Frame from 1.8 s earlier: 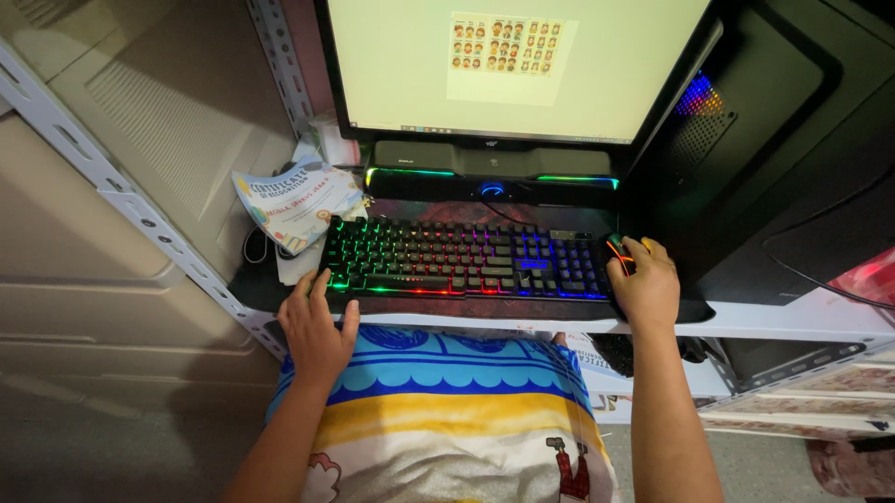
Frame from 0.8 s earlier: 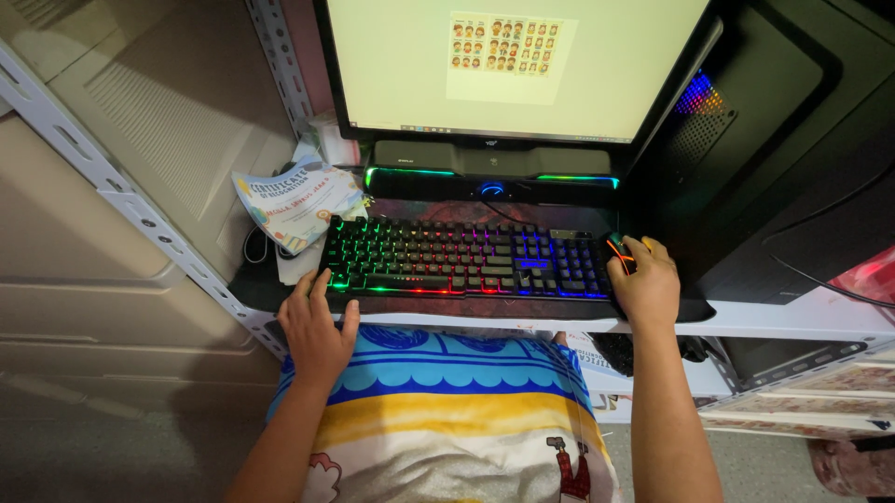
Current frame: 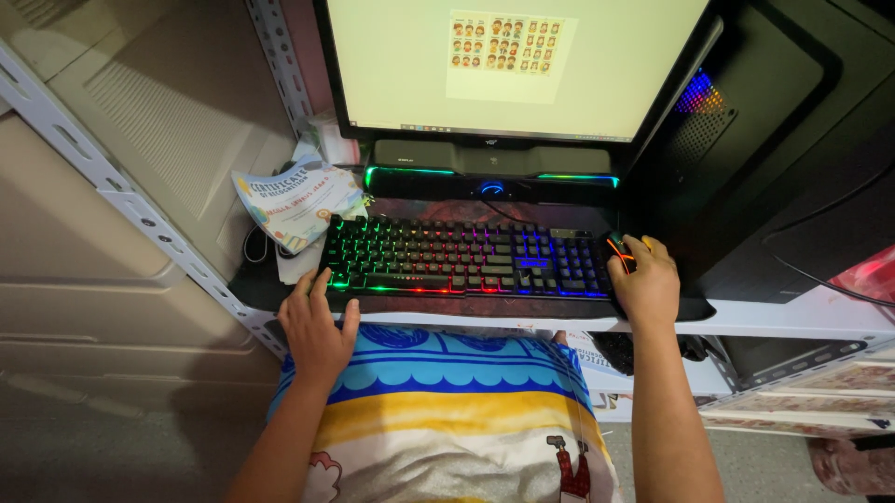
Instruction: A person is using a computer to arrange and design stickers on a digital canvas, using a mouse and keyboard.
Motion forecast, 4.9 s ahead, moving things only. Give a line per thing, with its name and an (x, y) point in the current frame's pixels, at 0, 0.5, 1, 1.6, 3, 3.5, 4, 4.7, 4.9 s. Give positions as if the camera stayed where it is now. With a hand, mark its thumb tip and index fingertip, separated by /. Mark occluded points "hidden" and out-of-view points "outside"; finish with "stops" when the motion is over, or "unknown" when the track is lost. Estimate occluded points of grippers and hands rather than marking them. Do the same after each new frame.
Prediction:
black gaming mouse with LED lights: (621, 254) (621, 254) (621, 253) (600, 260) (593, 284) (608, 298) (615, 280) (613, 229) (613, 228)
left hand: (354, 298)/(328, 269) (355, 298)/(329, 268) (356, 296)/(330, 267) (366, 305)/(334, 282) (504, 434)/(528, 413) unknown
right hand: (614, 258)/(625, 235) (615, 259)/(626, 235) (615, 258)/(628, 235) (594, 265)/(608, 246) (589, 289)/(602, 272) (602, 302)/(614, 285) (606, 285)/(620, 264) (603, 240)/(616, 214) (604, 238)/(616, 212)

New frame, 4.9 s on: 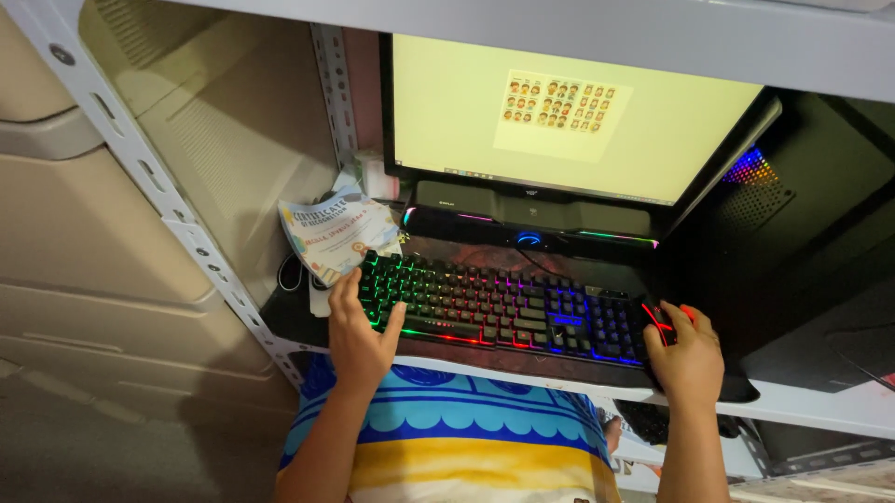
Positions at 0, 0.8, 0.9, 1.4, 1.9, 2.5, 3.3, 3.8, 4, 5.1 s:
left hand: (404, 306)/(357, 271) (404, 305)/(370, 272) (404, 305)/(371, 272) (405, 305)/(373, 275) (406, 306)/(375, 277) (409, 308)/(382, 280) (407, 307)/(387, 286) (405, 306)/(387, 289) stops

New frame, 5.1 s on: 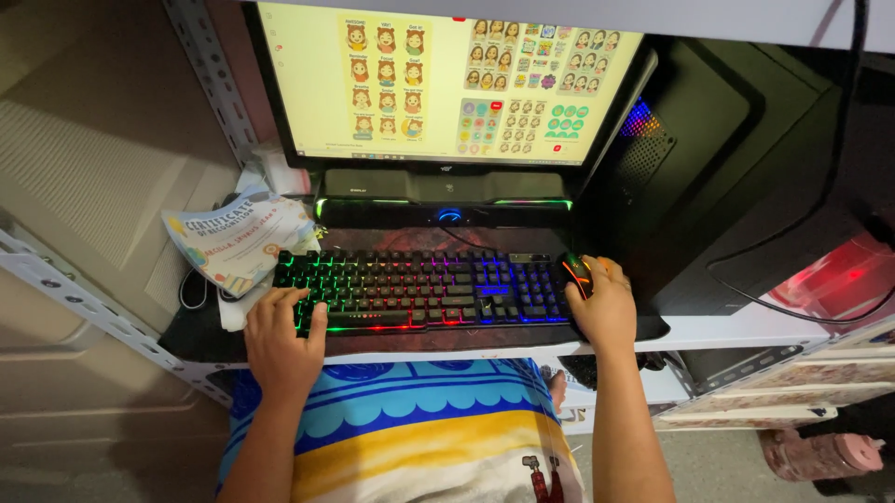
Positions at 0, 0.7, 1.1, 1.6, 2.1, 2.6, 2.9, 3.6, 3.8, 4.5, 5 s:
left hand: (324, 304)/(307, 293) (324, 305)/(307, 295) (324, 306)/(308, 296) (326, 306)/(310, 296) (324, 305)/(309, 295) (324, 305)/(309, 296) (323, 304)/(308, 295) (324, 303)/(308, 294) (325, 303)/(310, 293) (313, 309)/(296, 291) (253, 410)/(229, 433)

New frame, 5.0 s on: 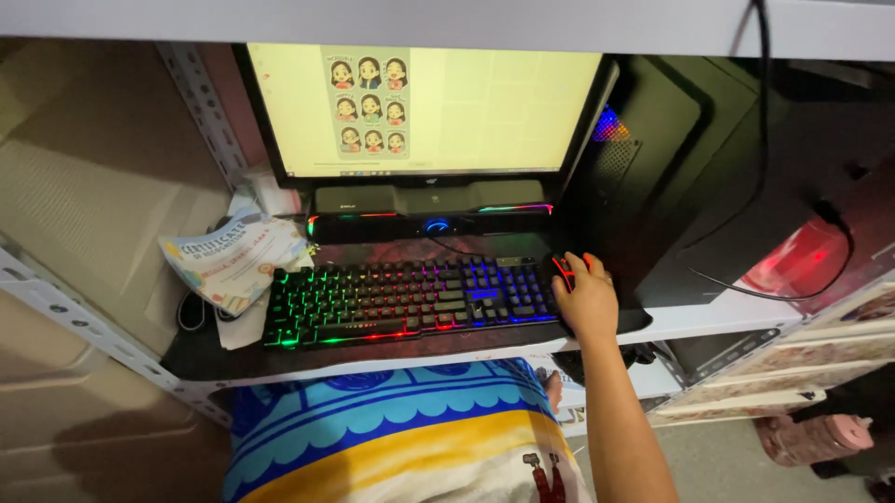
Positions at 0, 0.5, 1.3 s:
left hand: (246, 411)/(224, 433) (212, 427)/(194, 437) (154, 479)/(139, 480)

